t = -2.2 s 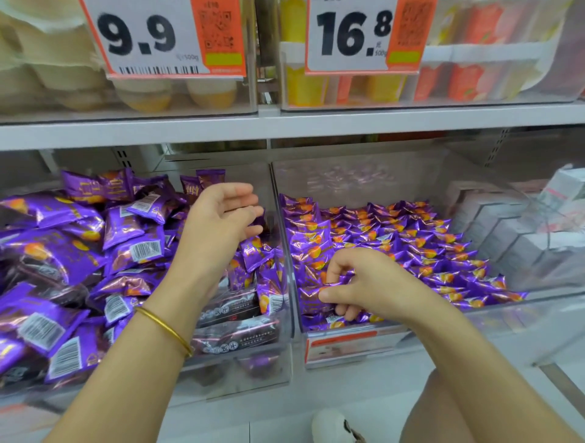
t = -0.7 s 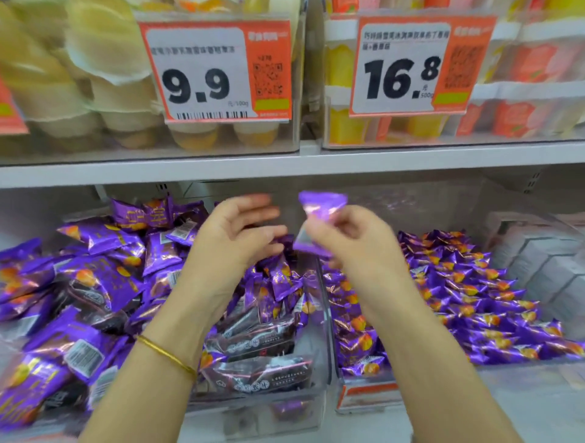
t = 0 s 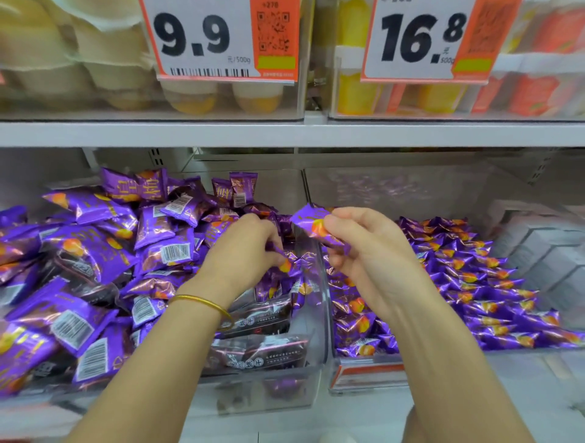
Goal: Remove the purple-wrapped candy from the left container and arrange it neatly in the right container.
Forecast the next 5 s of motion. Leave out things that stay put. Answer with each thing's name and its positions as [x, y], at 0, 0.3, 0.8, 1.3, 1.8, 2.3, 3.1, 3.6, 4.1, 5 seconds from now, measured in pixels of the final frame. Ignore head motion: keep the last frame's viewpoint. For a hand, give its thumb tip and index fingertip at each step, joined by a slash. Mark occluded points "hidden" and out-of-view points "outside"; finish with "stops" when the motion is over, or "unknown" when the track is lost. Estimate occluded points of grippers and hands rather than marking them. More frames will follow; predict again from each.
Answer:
bunch of purple-wrapped candies: [320, 227] [305, 223] [377, 257] [382, 320] [367, 326] [357, 334] [367, 331] stops
bunch of purple-wrapped candies: hidden hidden hidden hidden hidden hidden hidden hidden [272, 192] [267, 206]
left hand: [283, 259]/[281, 251] [274, 195]/[283, 204] [384, 270]/[379, 239] [330, 222]/[341, 207] [321, 226]/[333, 213] [316, 227]/[330, 216] [246, 234]/[242, 200] [277, 242]/[262, 198] [276, 203]/[279, 184] [247, 193]/[258, 201]
right hand: [320, 223]/[326, 217] [302, 247]/[318, 207] [387, 300]/[398, 258] [395, 334]/[387, 302] [375, 349]/[361, 317] [367, 333]/[365, 332] [312, 199]/[305, 205] [336, 203]/[328, 203] [339, 202]/[330, 203] [331, 172]/[336, 184]

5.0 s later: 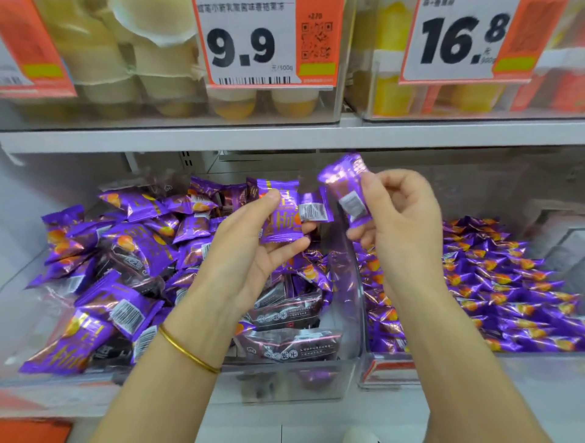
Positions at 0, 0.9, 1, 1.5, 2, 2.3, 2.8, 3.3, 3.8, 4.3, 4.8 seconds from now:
bunch of purple-wrapped candies: [302, 206] [299, 213] [297, 216] [292, 203] [308, 202] [321, 208] [416, 208] [391, 216] [394, 218] hidden hidden
bunch of purple-wrapped candies: hidden hidden hidden hidden hidden hidden hidden hidden hidden [307, 270] [311, 223]
left hand: [282, 193]/[293, 201] [274, 199]/[284, 194] [272, 197]/[285, 192] [283, 191]/[295, 174] [273, 177]/[294, 167] [286, 187]/[306, 180] [316, 202]/[328, 190] [304, 202]/[315, 193] [289, 214]/[296, 198] [303, 268]/[319, 255] [299, 232]/[324, 199]
right hand: [364, 172]/[369, 184] [323, 222]/[333, 190] [323, 234]/[323, 207] [309, 219]/[319, 196] [324, 222]/[319, 189] [331, 231]/[327, 196] [415, 218]/[418, 197] [392, 223]/[391, 202] [395, 235]/[406, 200] [359, 202]/[366, 167] [301, 233]/[306, 211]

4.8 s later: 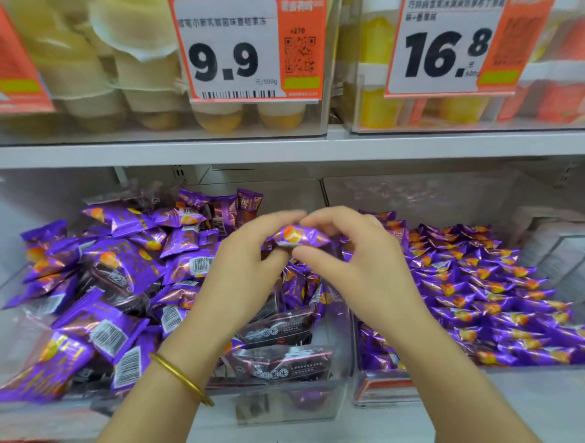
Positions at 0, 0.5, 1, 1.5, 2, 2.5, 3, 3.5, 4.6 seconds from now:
bunch of purple-wrapped candies: [300, 237] [315, 227] [322, 232] [353, 225] [354, 222] [330, 227] [348, 208] [344, 237] [411, 253]
left hand: [288, 244]/[313, 211] [289, 229]/[291, 220] [317, 258]/[314, 156] [294, 276]/[298, 254] [296, 235]/[284, 243] [292, 220]/[302, 219] [316, 249]/[301, 195] [320, 244]/[310, 177] [329, 234]/[344, 202]
right hand: [290, 247]/[294, 224] [344, 209]/[341, 201] [326, 235]/[326, 225] [363, 224]/[369, 220] [374, 224]/[372, 220] [336, 247]/[345, 216] [380, 209]/[371, 200] [372, 244]/[363, 221] [412, 262]/[420, 254]

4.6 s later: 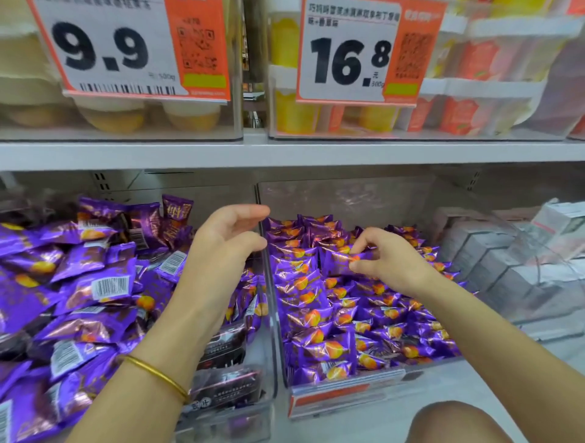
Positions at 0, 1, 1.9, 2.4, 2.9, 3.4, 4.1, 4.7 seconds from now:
bunch of purple-wrapped candies: hidden [253, 295] [252, 300] [209, 256] [182, 241] [211, 245] [195, 249] [184, 241]
left hand: [258, 243]/[272, 210] [258, 327]/[262, 267] [248, 319]/[247, 310] [229, 258]/[227, 230] [176, 225]/[166, 193] [195, 248]/[182, 224] [173, 220]/[198, 210] [187, 231]/[196, 222]
right hand: [347, 265]/[353, 256] [313, 248]/[313, 228] [311, 249]/[315, 232] [213, 259]/[222, 242] [219, 227]/[244, 222] [241, 237]/[266, 212] [245, 272]/[206, 243] [192, 248]/[210, 246]

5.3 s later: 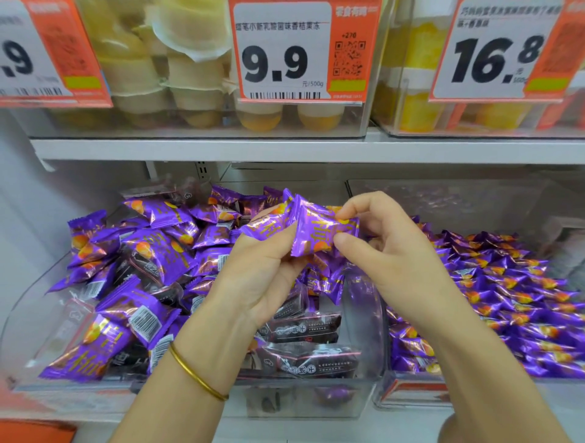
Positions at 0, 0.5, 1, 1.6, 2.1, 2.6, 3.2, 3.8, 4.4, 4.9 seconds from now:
bunch of purple-wrapped candies: [302, 226] [326, 230] [327, 225] [375, 229] [479, 280] [446, 284] [440, 287] [435, 284] [436, 282] hidden
bunch of purple-wrapped candies: hidden hidden hidden hidden hidden hidden [325, 285] [329, 283] [324, 271] [321, 240]
left hand: [314, 227]/[322, 215] [293, 191]/[325, 227] [348, 259]/[323, 201] [385, 265]/[371, 187] [363, 214]/[368, 196] [331, 215]/[339, 202] [326, 285]/[323, 255] [329, 284]/[339, 257] [327, 269]/[327, 258] [316, 228]/[320, 212]
right hand: [332, 235]/[334, 220] [358, 241]/[368, 223] [344, 242]/[351, 207] [383, 257]/[389, 215] [484, 292]/[481, 274] [443, 290]/[445, 273] [433, 306]/[430, 259] [456, 253]/[440, 227] [438, 284]/[437, 279] [335, 264]/[334, 199]

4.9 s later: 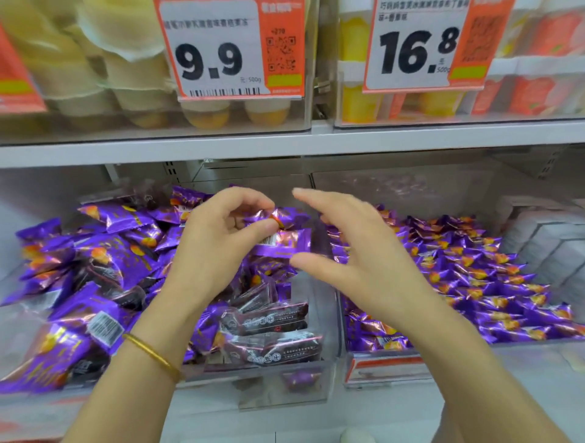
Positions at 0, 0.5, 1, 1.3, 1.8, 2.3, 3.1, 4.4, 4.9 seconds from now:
bunch of purple-wrapped candies: [279, 233] [293, 215] [304, 226] [294, 214] [353, 213] [359, 215] [469, 285] [428, 312] [418, 303]
left hand: [274, 222]/[275, 206] [255, 206]/[260, 213] [278, 196]/[298, 211] [289, 219]/[289, 190] [281, 259]/[283, 235] [261, 209]/[268, 209] [364, 218]/[387, 209] [344, 220]/[368, 212] [257, 211]/[275, 203]
right hand: [287, 254]/[286, 192] [318, 229]/[325, 206] [323, 247]/[325, 224] [311, 214]/[328, 162] [362, 216]/[367, 186] [377, 222]/[368, 216] [491, 296]/[468, 287] [426, 324]/[421, 270] [398, 278]/[397, 234]

